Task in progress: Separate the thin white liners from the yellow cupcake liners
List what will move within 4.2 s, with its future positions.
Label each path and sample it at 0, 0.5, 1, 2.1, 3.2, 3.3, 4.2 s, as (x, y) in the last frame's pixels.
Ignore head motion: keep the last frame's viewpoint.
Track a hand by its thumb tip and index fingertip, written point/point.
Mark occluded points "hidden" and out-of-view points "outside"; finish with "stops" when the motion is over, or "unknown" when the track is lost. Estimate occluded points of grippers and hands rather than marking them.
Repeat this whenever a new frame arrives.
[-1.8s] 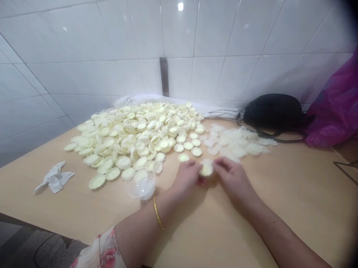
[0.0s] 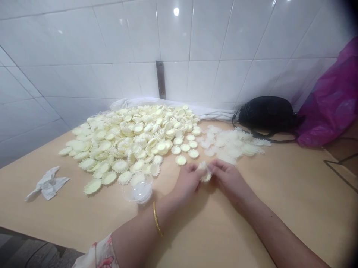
thin white liner: hidden (209, 167) (206, 165) (208, 165) (212, 164) (213, 163) (220, 160)
left hand: (207, 172)/(200, 175) (206, 175)/(202, 173) (205, 174)/(195, 173) (205, 172)/(200, 176) (208, 169)/(208, 174) (209, 168)/(208, 173) (206, 168)/(200, 171)
right hand: (208, 165)/(208, 171) (206, 168)/(209, 172) (209, 165)/(212, 171) (210, 165)/(217, 176) (210, 162)/(216, 173) (210, 161)/(214, 171) (219, 155)/(222, 165)

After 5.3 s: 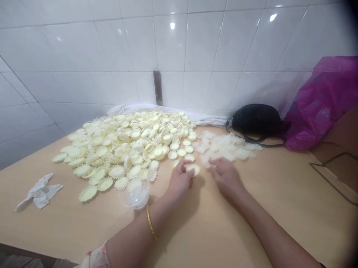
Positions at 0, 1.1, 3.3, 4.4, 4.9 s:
left hand: (197, 170)/(193, 165) (193, 161)/(194, 181) (188, 163)/(187, 162) (197, 168)/(193, 168) unknown
right hand: (214, 166)/(209, 162) (207, 178)/(198, 161) (192, 182)/(180, 169) (116, 222)/(138, 214) (174, 177)/(169, 180)

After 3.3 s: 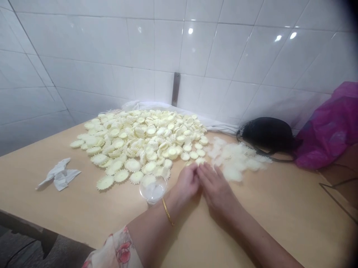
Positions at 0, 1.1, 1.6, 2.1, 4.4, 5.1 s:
left hand: (202, 165)/(202, 165) (211, 171)/(208, 171) unknown
right hand: (207, 185)/(195, 170) (136, 212)/(155, 208) (197, 177)/(189, 179) (211, 173)/(201, 162) (197, 184)/(186, 179) (223, 169)/(216, 174)

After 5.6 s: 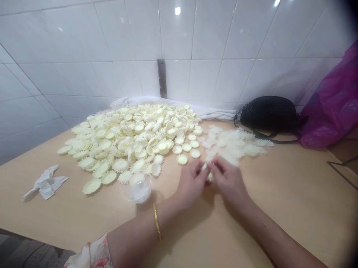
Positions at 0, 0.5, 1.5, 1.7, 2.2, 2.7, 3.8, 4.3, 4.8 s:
yellow cupcake liner: (208, 173) (207, 172) (210, 165) (210, 161) (205, 167) (206, 171) (201, 168) (203, 169) (204, 171)
left hand: (212, 168)/(209, 172) (207, 172)/(207, 173) (205, 162)/(201, 167) (206, 163)/(204, 169) (208, 168)/(200, 168) (210, 171)/(208, 168) (205, 172)/(199, 170) (208, 170)/(200, 167) (206, 163)/(203, 169)
right hand: (209, 164)/(211, 172) (209, 167)/(210, 176) (214, 159)/(214, 160) (213, 160)/(213, 158) (212, 160)/(205, 161) (207, 165)/(208, 174) (207, 164)/(208, 168) (207, 165)/(204, 170) (206, 163)/(207, 174)

